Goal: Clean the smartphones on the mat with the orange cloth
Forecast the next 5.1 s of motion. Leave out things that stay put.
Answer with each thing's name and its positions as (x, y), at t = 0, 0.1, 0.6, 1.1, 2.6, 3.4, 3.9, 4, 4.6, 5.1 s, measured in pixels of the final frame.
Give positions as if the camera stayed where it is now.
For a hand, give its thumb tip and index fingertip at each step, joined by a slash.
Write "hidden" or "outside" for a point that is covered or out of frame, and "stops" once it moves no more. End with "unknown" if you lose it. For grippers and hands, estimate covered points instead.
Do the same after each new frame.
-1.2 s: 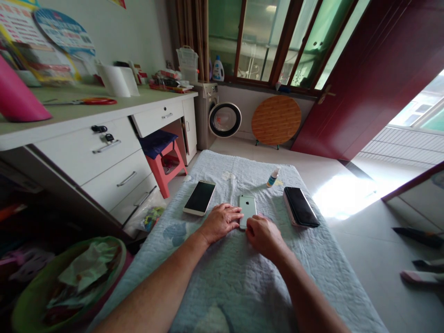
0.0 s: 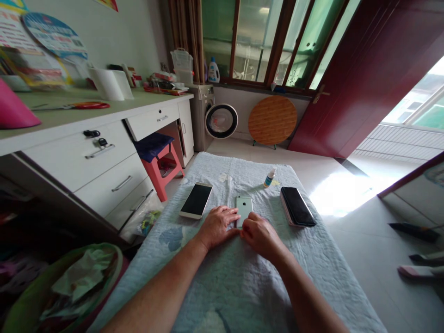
silver iPhone: (244, 212) (244, 212) (243, 211) (245, 210) (244, 211) (245, 213) (243, 212) (243, 212) (243, 207) (237, 206)
orange cloth: hidden hidden hidden (272, 242) hidden (266, 224) (274, 224) stops
left hand: (242, 232)/(242, 217) (242, 231)/(242, 216) (239, 229)/(241, 216) (236, 224)/(240, 215) (233, 226)/(241, 216) (236, 223)/(235, 212) (235, 219)/(239, 211) (236, 219)/(239, 212) (242, 219)/(244, 211) (240, 214)/(242, 207)
right hand: (244, 231)/(244, 235) (247, 229)/(246, 232) (249, 229)/(248, 236) (235, 225)/(234, 229) (257, 226)/(256, 229) (263, 211)/(262, 213) (250, 219)/(250, 218) (250, 219)/(250, 219) (248, 214)/(248, 205) (242, 215)/(238, 207)

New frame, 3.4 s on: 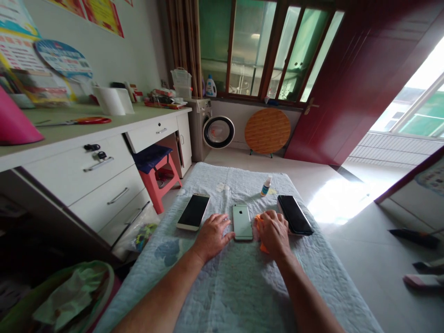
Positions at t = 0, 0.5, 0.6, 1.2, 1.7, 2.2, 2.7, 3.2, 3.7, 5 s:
silver iPhone: (242, 223) (240, 222) (240, 222) (240, 217) (234, 216) (231, 220) (235, 221) (240, 224) (273, 207) (291, 209)
left hand: (234, 234)/(233, 223) (232, 230)/(237, 221) (233, 230)/(236, 222) (240, 229)/(242, 221) (237, 224)/(239, 216) (227, 224)/(226, 215) (224, 222)/(227, 212) (224, 222)/(225, 211) (227, 224)/(225, 212) (228, 224)/(226, 213)
right hand: (260, 220)/(259, 222) (248, 229)/(247, 228) (248, 229)/(247, 229) (246, 224)/(246, 215) (239, 225)/(236, 217) (240, 228)/(236, 227) (230, 234)/(239, 218) (240, 234)/(244, 217) (273, 217)/(279, 200) (288, 214)/(300, 205)

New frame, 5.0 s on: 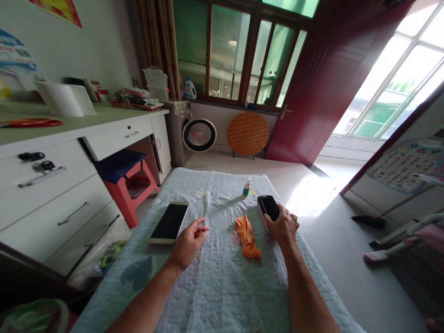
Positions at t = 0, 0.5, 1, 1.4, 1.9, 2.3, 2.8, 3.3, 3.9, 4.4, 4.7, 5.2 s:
orange cloth: (247, 237) (247, 237) (241, 238) (242, 238) (243, 239) (243, 237) (242, 240) (223, 223) (218, 233) (235, 252) (228, 258) (224, 261)
gold smartphone with black screen: (170, 222) (170, 222) (173, 219) (173, 217) (174, 212) (211, 227) (213, 232) (219, 237) (218, 236) stops
left hand: (208, 232)/(206, 220) (201, 226)/(204, 216) (181, 226)/(167, 209) (177, 226)/(165, 211) (178, 221)/(164, 205) (212, 240)/(205, 217) (218, 254)/(210, 221) (217, 266)/(216, 227) (218, 265)/(216, 228) (223, 264)/(216, 228) (216, 265)/(217, 228) (217, 264)/(217, 229)
right hand: (267, 214)/(278, 205) (259, 212)/(267, 200) (238, 224)/(237, 221) (239, 227)/(240, 218) (242, 229)/(241, 225) (240, 228)/(239, 229) (237, 222)/(238, 223) (226, 229)/(218, 230) (224, 234)/(220, 240) (234, 247)/(228, 255) (224, 250)/(221, 257) (220, 254)/(217, 263)

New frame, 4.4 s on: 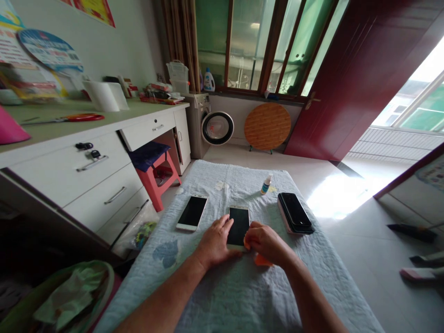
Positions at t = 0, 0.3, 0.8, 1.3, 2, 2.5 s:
orange cloth: (257, 248) (250, 252) (246, 255) (252, 253) (230, 231) (245, 212)
right hand: (253, 242)/(247, 249) (244, 243)/(240, 250) (239, 247)/(237, 255) (244, 236)/(240, 242) (234, 240)/(227, 244) (248, 220)/(239, 215)

